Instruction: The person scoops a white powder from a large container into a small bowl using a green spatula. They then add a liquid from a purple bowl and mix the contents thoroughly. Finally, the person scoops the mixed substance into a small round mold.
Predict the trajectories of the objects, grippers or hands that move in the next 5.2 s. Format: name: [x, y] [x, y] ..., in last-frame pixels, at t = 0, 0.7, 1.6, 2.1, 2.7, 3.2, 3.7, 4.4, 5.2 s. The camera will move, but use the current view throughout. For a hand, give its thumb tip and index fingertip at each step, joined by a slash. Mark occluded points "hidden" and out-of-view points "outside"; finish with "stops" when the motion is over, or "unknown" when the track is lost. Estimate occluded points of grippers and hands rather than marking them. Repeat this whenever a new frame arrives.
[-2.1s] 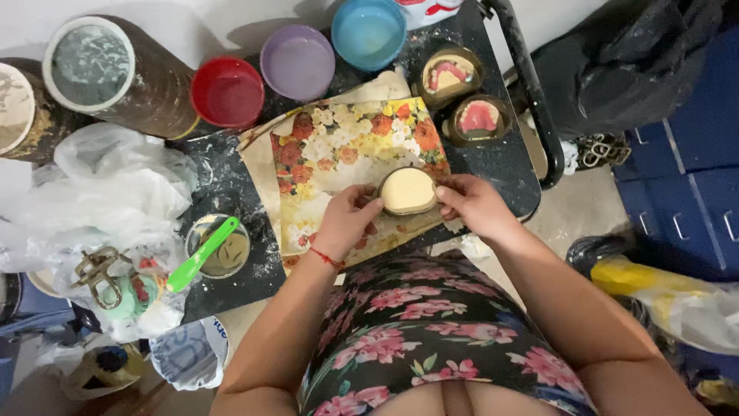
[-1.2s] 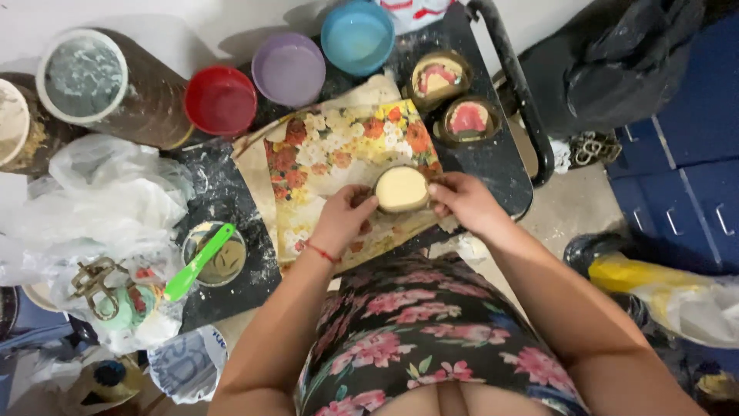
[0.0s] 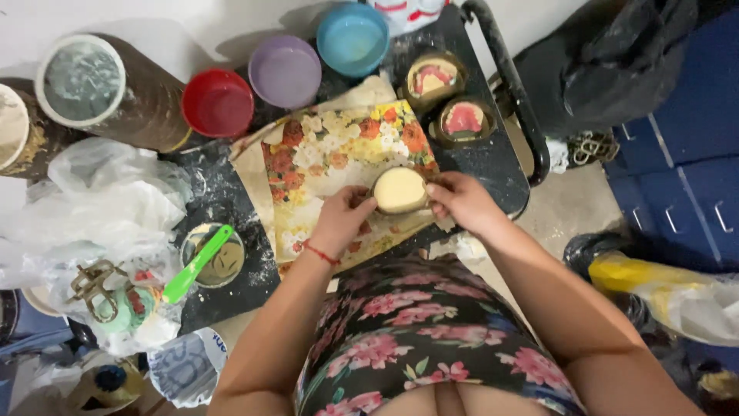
brass mold filled with cream plaster: [400, 191] [399, 193] [371, 209] [315, 270] [315, 270] [363, 222] [364, 220] [377, 216] [406, 194]
left hand: [379, 199]/[368, 195] [376, 200]/[365, 195] [269, 263]/[234, 235] [243, 258]/[178, 224] [254, 253]/[190, 216] [247, 257]/[186, 221] [252, 263]/[187, 219] [251, 251]/[186, 222] [381, 216]/[372, 193]
right hand: [429, 186]/[430, 183] [429, 186]/[431, 182] [352, 176]/[382, 179] [257, 254]/[231, 247] [315, 219]/[303, 230] [415, 230]/[392, 223] [388, 187]/[369, 169] [262, 274]/[224, 249] [455, 183]/[441, 203]

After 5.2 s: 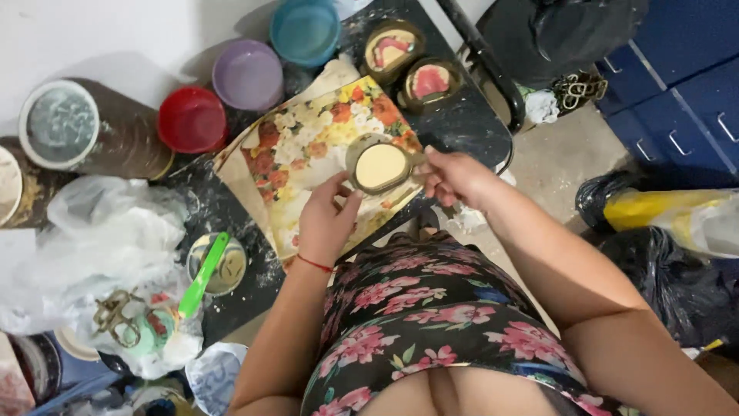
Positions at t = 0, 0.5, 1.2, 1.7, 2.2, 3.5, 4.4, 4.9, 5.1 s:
brass mold filled with cream plaster: [381, 168] [376, 165] [376, 165] [382, 166] [379, 163] [376, 166] [369, 176] stops
left hand: [362, 194]/[349, 175] [257, 256]/[197, 228] [262, 261]/[181, 237] [361, 181]/[352, 172] [357, 174]/[351, 173] [348, 184]/[332, 175] [247, 260]/[182, 234] [251, 261]/[182, 232] [262, 265]/[183, 236]
right hand: [428, 147]/[421, 171] [341, 218]/[326, 217] [309, 216]/[287, 210] [408, 156]/[413, 151] [407, 154]/[412, 150] [395, 147]/[414, 162] [264, 256]/[247, 255] [293, 258]/[259, 251] [338, 200]/[323, 184]

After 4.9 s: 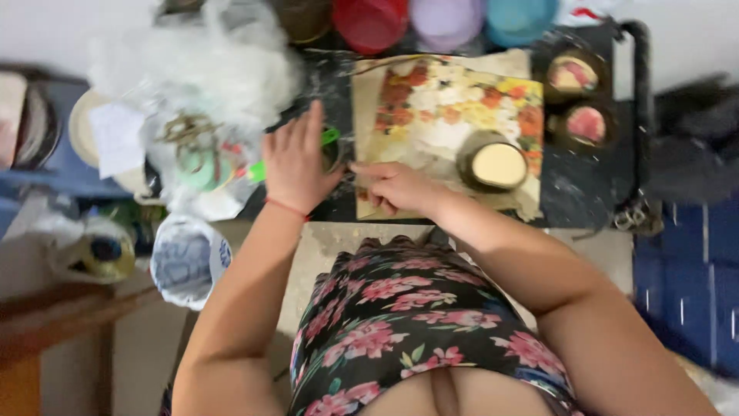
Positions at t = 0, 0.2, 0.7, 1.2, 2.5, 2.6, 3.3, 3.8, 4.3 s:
brass mold filled with cream plaster: [498, 166] [496, 167] [492, 169] [685, 328] outside outside outside hidden hidden
left hand: [335, 169]/[316, 102] [348, 180]/[318, 106] [408, 259]/[401, 204] [528, 296]/[538, 253] outside outside outside outside outside
right hand: [376, 192]/[350, 166] [458, 168]/[453, 147] [478, 199]/[478, 133] [668, 349]/[693, 286] outside outside outside outside [628, 274]/[621, 242]

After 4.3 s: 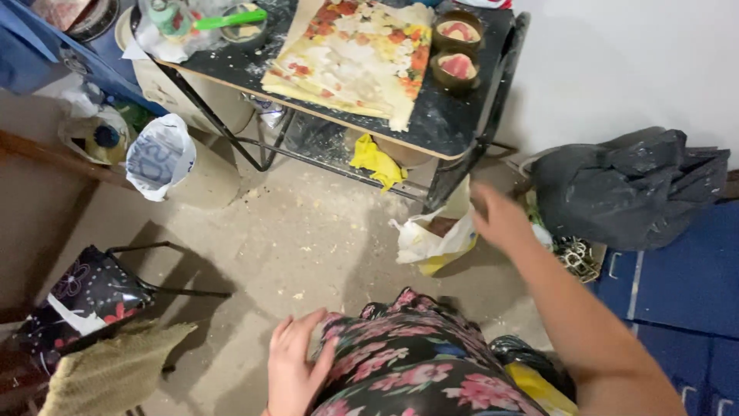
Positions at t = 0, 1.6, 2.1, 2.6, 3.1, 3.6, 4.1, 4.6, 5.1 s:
brass mold with full pink denture: [456, 69] [393, 76] [376, 79] stops
green spatula: [227, 20] [227, 20] [227, 20] [227, 20] [212, 8] outside [287, 31] [352, 101] [366, 93]
small clear mixing bowl: [244, 24] [244, 24] [244, 24] [244, 24] [244, 24] [240, 26] [259, 48] [250, 34] [250, 34]
right hand: [471, 213]/[474, 186] [383, 109]/[394, 62] [383, 117]/[377, 63] [293, 77]/[303, 83] [239, 11]/[242, 6] [253, 1]/[260, 11] [285, 57]/[287, 63] [342, 134]/[349, 128] [346, 123]/[352, 121]

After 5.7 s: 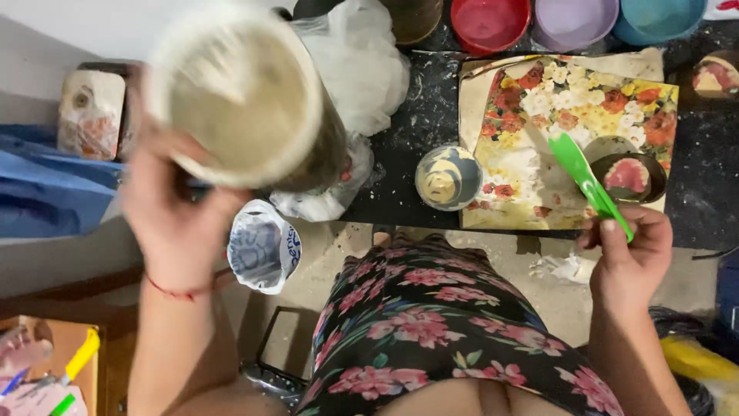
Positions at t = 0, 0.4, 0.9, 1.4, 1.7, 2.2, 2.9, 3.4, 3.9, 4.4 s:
green spatula: [587, 183] [502, 211] [416, 220] [430, 224] [437, 215] [507, 176] [422, 227] [429, 232] [479, 205] [511, 192]
large white-rimmed jar of cream powder: [248, 104] [384, 233] [383, 223] [387, 214] [386, 211] [385, 208] [386, 225] [389, 220] stops
left hand: [252, 180]/[209, 158] [395, 279]/[362, 260] [429, 265]/[407, 252] [434, 256]/[415, 240] [432, 255]/[412, 238] [424, 251]/[398, 234] [428, 265]/[414, 255] [429, 259]/[412, 251] [427, 255]/[407, 244] [419, 258]/[396, 249]
right hand: [608, 221]/[624, 220] [523, 211]/[518, 197] [415, 219]/[414, 217] [450, 202]/[443, 203] [464, 196]/[458, 190] [540, 169]/[529, 166] [422, 223]/[420, 221] [451, 216]/[438, 211] [518, 193]/[504, 184] [533, 214]/[526, 200]

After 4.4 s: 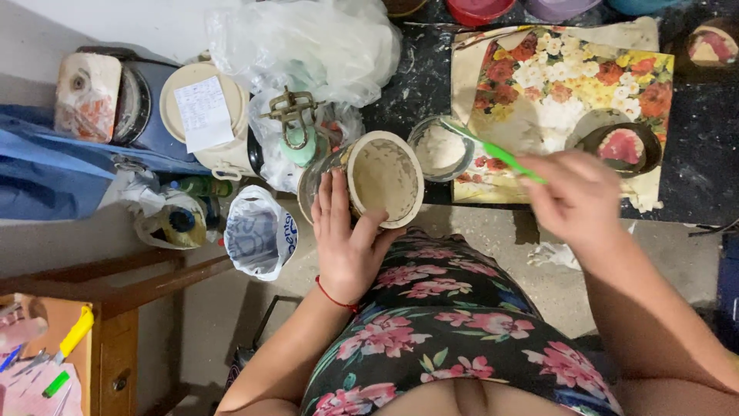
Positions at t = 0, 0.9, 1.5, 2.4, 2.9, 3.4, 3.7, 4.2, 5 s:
green spatula: [494, 151] [406, 205] [466, 160] [466, 161] [397, 192] [408, 195] [453, 166] [480, 154] [468, 162]
large white-rimmed jar of cream powder: [367, 183] [368, 190] [366, 179] [363, 184] [363, 190] [363, 190] [363, 187] [358, 186] outside
left hand: [404, 224]/[381, 214] [411, 230]/[395, 224] [409, 221]/[386, 210] [401, 228]/[377, 219] [407, 232]/[389, 221] [405, 230]/[386, 220] [406, 229]/[384, 218] [392, 228]/[369, 221] [149, 17]/outside
right hand: [519, 179]/[512, 164] [427, 199]/[417, 193] [508, 153]/[495, 149] [486, 169]/[475, 158] [425, 204]/[407, 191] [436, 185]/[429, 177] [493, 159]/[483, 152] [494, 162]/[486, 153] [463, 147]/[464, 140]

